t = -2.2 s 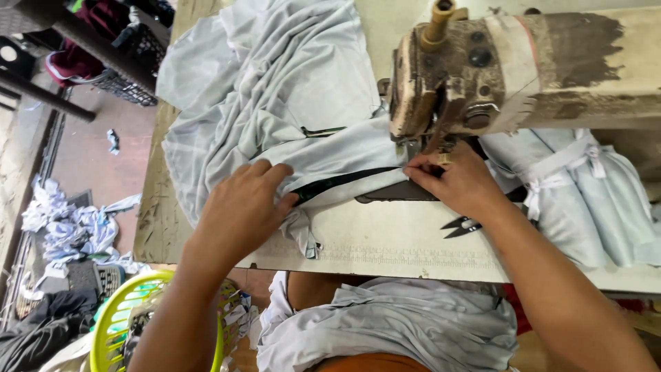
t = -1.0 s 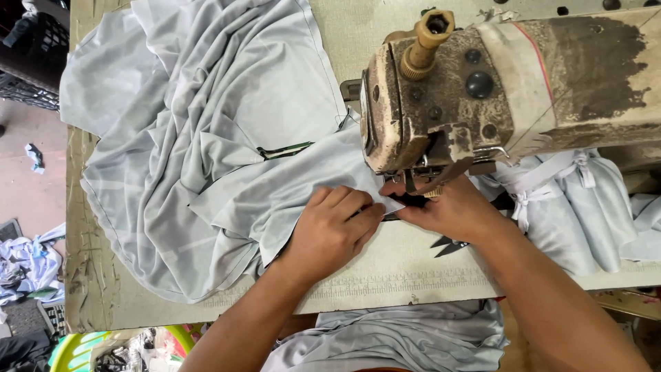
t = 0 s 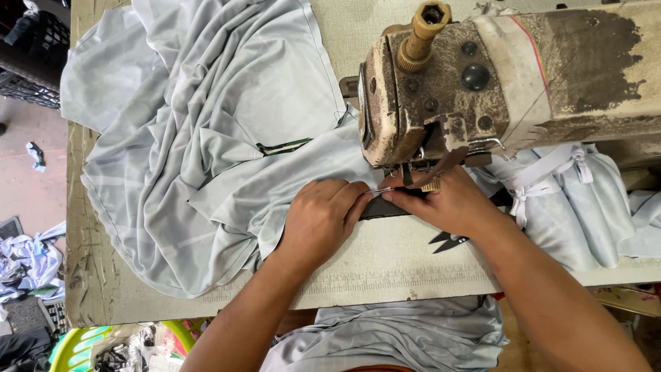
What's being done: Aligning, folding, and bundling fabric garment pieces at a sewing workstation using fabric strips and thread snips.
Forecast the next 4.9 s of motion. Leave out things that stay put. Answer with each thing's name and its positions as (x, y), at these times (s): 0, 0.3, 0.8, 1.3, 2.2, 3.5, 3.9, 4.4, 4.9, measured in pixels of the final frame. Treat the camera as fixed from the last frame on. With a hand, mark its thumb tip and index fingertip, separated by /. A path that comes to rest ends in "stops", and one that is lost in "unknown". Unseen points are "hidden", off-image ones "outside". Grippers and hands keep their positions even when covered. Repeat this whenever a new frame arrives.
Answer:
left hand: (366, 192)/(364, 190) (363, 189)/(362, 185) (360, 185)/(359, 182) (359, 182)/(358, 181) (359, 184)/(360, 182) (356, 187)/(364, 179) (354, 179)/(363, 173) stops
right hand: (389, 193)/(386, 187) (385, 183)/(385, 177) (388, 183)/(393, 177) (382, 178)/(393, 185) (383, 180)/(391, 180) (386, 175)/(393, 168) (385, 174)/(398, 171) (387, 173)/(402, 173) (394, 180)/(408, 181)

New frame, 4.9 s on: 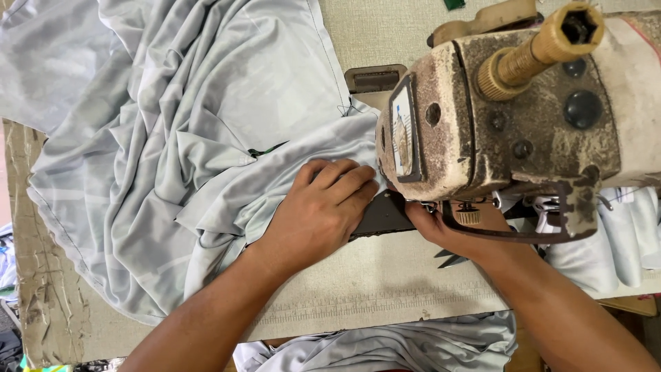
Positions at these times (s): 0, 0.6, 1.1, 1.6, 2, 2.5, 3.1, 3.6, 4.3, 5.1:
large pale grey garment fabric: (191, 150) (190, 149) (192, 148) (191, 155) (183, 159) (181, 161) (175, 159) (187, 156) (170, 128) (183, 157)
left hand: (367, 197)/(375, 187) (366, 193)/(374, 183) (367, 193)/(376, 184) (365, 191)/(379, 178) (366, 192)/(378, 184) (365, 196)/(376, 186) (364, 187)/(374, 172) (351, 175)/(366, 144) (351, 169)/(372, 145) outside
right hand: (409, 191)/(422, 190) (410, 194)/(425, 197) (412, 195)/(429, 202) (430, 199)/(441, 203) outside outside outside outside outside outside/(452, 355)

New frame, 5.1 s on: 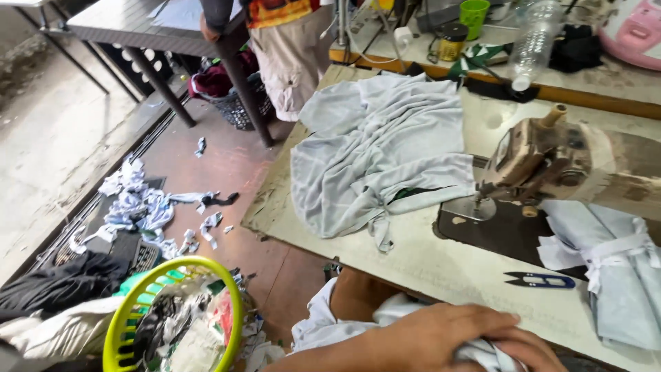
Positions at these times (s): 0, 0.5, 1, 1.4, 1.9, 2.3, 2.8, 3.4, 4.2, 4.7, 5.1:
small grey fabric piece with green-black print: (454, 336) (435, 357) (466, 355) (444, 282) (430, 260) (444, 260) (450, 256) (445, 277) (439, 320) (429, 237) (438, 232)
left hand: (484, 368)/(513, 317) (432, 364)/(429, 344) (413, 355)/(417, 349) (393, 234)/(399, 224) (402, 307)/(403, 304) (444, 256)/(441, 251) (470, 234)/(475, 226) (414, 308)/(433, 287) (369, 305)/(391, 303) (467, 243)/(475, 234) (472, 241)/(476, 227)
right hand: outside/(496, 351) (444, 355)/(438, 334) outside/(502, 339) (525, 322)/(515, 296) (474, 304)/(462, 291) (485, 293)/(475, 285) (486, 292)/(475, 265) (489, 330)/(480, 320) (506, 357)/(504, 341) (482, 266)/(493, 247) (484, 260)/(489, 246)

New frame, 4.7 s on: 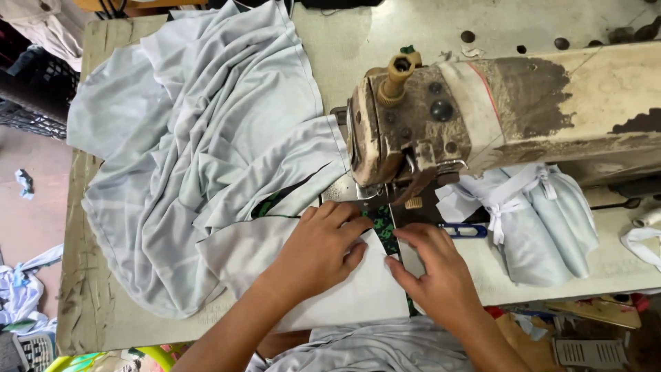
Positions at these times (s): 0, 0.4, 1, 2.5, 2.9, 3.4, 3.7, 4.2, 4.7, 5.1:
small grey fabric piece with green-black print: (315, 269) (321, 265) (318, 269) (317, 265) (317, 259) (310, 252) (307, 252) (301, 251) (308, 255) (310, 245)
left hand: (364, 245)/(370, 226) (368, 247)/(367, 224) (377, 224)/(380, 214) (372, 221)/(359, 226) (374, 241)/(366, 205) (356, 215)/(352, 180) (355, 213)/(352, 177) (360, 221)/(365, 205) (357, 232)/(364, 210) (380, 303)/(375, 294)
right hand: (390, 262)/(395, 232) (389, 258)/(390, 235) (390, 296)/(389, 278) (399, 278)/(399, 261) (385, 259)/(379, 216) (370, 238)/(371, 199) (373, 248)/(374, 211) (545, 224)/(545, 205) (535, 265)/(525, 255) (413, 300)/(405, 294)

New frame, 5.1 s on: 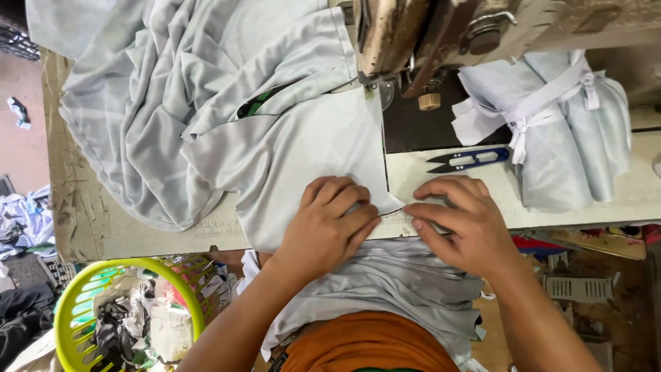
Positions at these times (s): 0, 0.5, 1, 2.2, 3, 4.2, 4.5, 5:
small grey fabric piece with green-black print: (305, 160) (304, 163) (305, 162) (300, 126) (291, 126) (278, 123) (282, 128) (280, 119)
left hand: (378, 221)/(374, 214) (383, 228)/(381, 220) (380, 229)/(382, 215) (344, 195)/(346, 156) (352, 147)/(356, 140) (331, 146)/(340, 131) (352, 149)/(361, 145) (349, 144)/(363, 135)
right hand: (413, 219)/(405, 213) (403, 230)/(390, 209) (402, 224)/(389, 201) (385, 147)/(378, 145) (383, 130)/(375, 124) (378, 122)/(379, 113) (377, 112)/(380, 111) (382, 107)/(390, 112)

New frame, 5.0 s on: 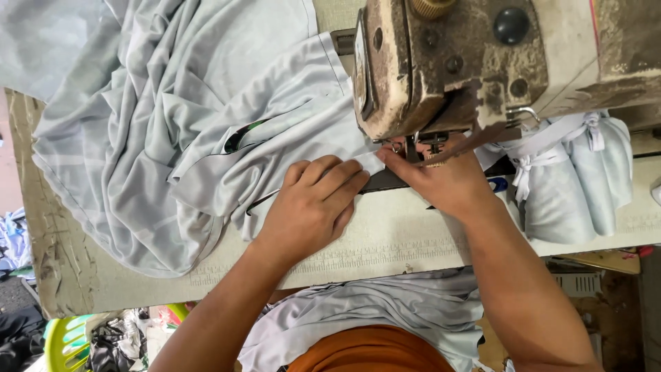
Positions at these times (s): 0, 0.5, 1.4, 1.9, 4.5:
large pale grey garment fabric: (170, 112) (170, 112) (170, 112) (170, 112) (132, 66)
small grey fabric piece with green-black print: (277, 165) (275, 160) (262, 160) (259, 161) (207, 120)
left hand: (351, 190)/(365, 179) (354, 189)/(368, 173) (347, 164)/(363, 146) (347, 167)/(362, 152) (286, 120)/(276, 86)
right hand: (384, 148)/(392, 153) (385, 146)/(395, 132) (407, 139)/(417, 127) (404, 142)/(415, 133) unknown

